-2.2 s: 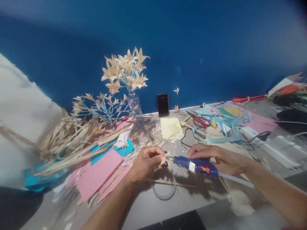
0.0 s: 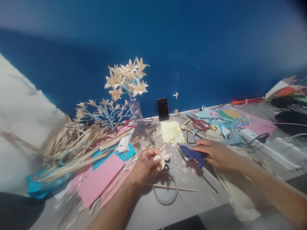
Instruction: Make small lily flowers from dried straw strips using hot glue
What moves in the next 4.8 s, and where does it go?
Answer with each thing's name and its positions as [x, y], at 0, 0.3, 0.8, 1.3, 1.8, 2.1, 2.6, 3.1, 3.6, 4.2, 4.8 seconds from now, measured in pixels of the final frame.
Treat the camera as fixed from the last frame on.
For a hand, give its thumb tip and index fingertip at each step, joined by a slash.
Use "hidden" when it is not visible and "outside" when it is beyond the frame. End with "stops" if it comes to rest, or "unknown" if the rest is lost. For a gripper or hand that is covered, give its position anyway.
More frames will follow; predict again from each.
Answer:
blue hot glue gun: [193, 155] [192, 156] [200, 152] stops
left hand: [164, 160]/[161, 159] [165, 159]/[161, 159] [166, 160]/[163, 160] [164, 160]/[164, 160] [162, 158]/[164, 161] [161, 155]/[161, 157] [163, 156]/[163, 155] [165, 155]/[165, 156] [162, 155]/[164, 164] [162, 155]/[163, 162] [167, 158]/[168, 162]
right hand: [205, 157]/[191, 152] [205, 157]/[191, 151] [166, 158]/[165, 158] [165, 159]/[164, 160] [165, 159]/[164, 159] [172, 150]/[168, 155] [167, 154]/[169, 158] [168, 151]/[169, 155] [167, 154]/[169, 158] [171, 151]/[167, 149] [167, 155]/[170, 159]

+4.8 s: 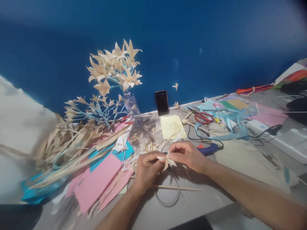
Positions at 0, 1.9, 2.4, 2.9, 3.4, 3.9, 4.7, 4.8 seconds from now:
small straw lily flower: [167, 160] [131, 140] [130, 152] [129, 166] [127, 182] [136, 177] [167, 177] [167, 178]
left hand: [167, 158]/[169, 162] [138, 140]/[137, 143] unknown
right hand: [167, 157]/[171, 159] [165, 182]/[169, 180] [165, 168]/[175, 169] [166, 175]/[170, 178] [166, 181]/[174, 180] [168, 172]/[169, 175] [171, 175]/[169, 174] [171, 175]/[169, 174]

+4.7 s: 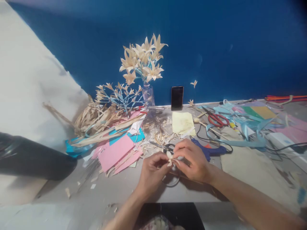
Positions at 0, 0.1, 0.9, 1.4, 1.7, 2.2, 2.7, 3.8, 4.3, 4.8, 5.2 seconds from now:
small straw lily flower: [171, 161] [171, 162] [169, 161] [169, 165] [170, 163] [171, 163] [172, 166] [174, 172] [178, 174] stops
left hand: [172, 163]/[172, 165] [171, 163]/[171, 165] [169, 163]/[171, 168] [169, 165]/[170, 167] [167, 163]/[170, 165] [168, 163]/[171, 165] [169, 164]/[168, 168] [171, 172]/[172, 172] [174, 174]/[174, 174] [174, 171]/[173, 170] [174, 170]/[171, 167]
right hand: [175, 160]/[174, 159] [175, 161]/[174, 159] [174, 163]/[172, 163] [175, 164]/[175, 161] [173, 163]/[177, 163] [173, 161]/[178, 164] [174, 163]/[177, 166] [175, 169]/[176, 170] stops

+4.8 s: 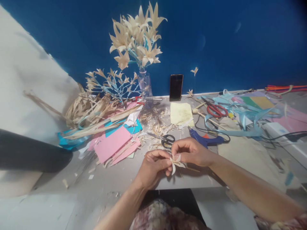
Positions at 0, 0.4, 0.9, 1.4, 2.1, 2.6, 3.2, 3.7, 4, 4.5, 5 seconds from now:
small straw lily flower: [176, 163] [175, 164] [175, 163] [174, 164] [171, 160] [172, 163] [170, 161] [171, 151] [171, 152] stops
left hand: [172, 161]/[171, 160] [172, 161]/[169, 158] [172, 161]/[169, 160] [172, 161]/[170, 158] [170, 160]/[168, 160] [172, 164]/[171, 160] [171, 161]/[170, 160] [169, 151]/[165, 151] [170, 153]/[166, 152] [172, 155]/[170, 160] [170, 152]/[168, 156]
right hand: [173, 160]/[175, 160] [173, 159]/[175, 160] [173, 159]/[174, 160] [172, 159]/[173, 159] [171, 157]/[171, 157] [173, 160]/[172, 159] [173, 156]/[169, 155] [173, 151]/[173, 149] [172, 151]/[175, 150] stops

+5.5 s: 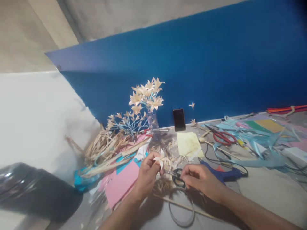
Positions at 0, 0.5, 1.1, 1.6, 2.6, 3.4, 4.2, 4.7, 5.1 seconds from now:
small straw lily flower: [161, 159] [156, 157] [159, 159] [159, 158] [170, 166] [177, 176] [171, 168] [172, 170] [172, 170]
left hand: [161, 159]/[160, 161] [157, 156]/[157, 160] [160, 159]/[160, 162] [159, 157]/[160, 162] [166, 165]/[166, 170] [175, 173]/[174, 179] [172, 167]/[170, 174] [172, 169]/[172, 175] [173, 171]/[172, 176]
right hand: [182, 177]/[184, 182] [182, 173]/[186, 180] [186, 164]/[199, 174] [181, 182]/[187, 186] [182, 166]/[182, 175] [180, 175]/[181, 179] [181, 171]/[185, 176] [182, 189]/[187, 191] [181, 191]/[189, 195]

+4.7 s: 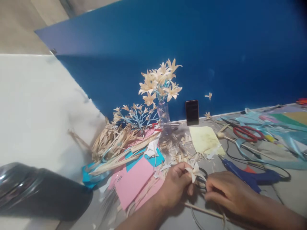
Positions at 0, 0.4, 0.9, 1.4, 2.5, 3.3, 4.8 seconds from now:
small straw lily flower: [194, 172] [194, 171] [195, 171] [181, 159] outside hidden [157, 173]
thin white tape roll: [209, 215] [209, 215] [209, 215] [209, 215] [209, 215] [190, 196] [170, 186]
left hand: [196, 172]/[193, 178] [197, 173]/[194, 179] [195, 171]/[191, 177] [188, 162]/[181, 168] outside unknown
right hand: [204, 193]/[211, 196] [204, 195]/[213, 199] [208, 180]/[221, 192] [216, 184]/[212, 178] [237, 209]/[238, 213] [208, 212]/[210, 222] outside

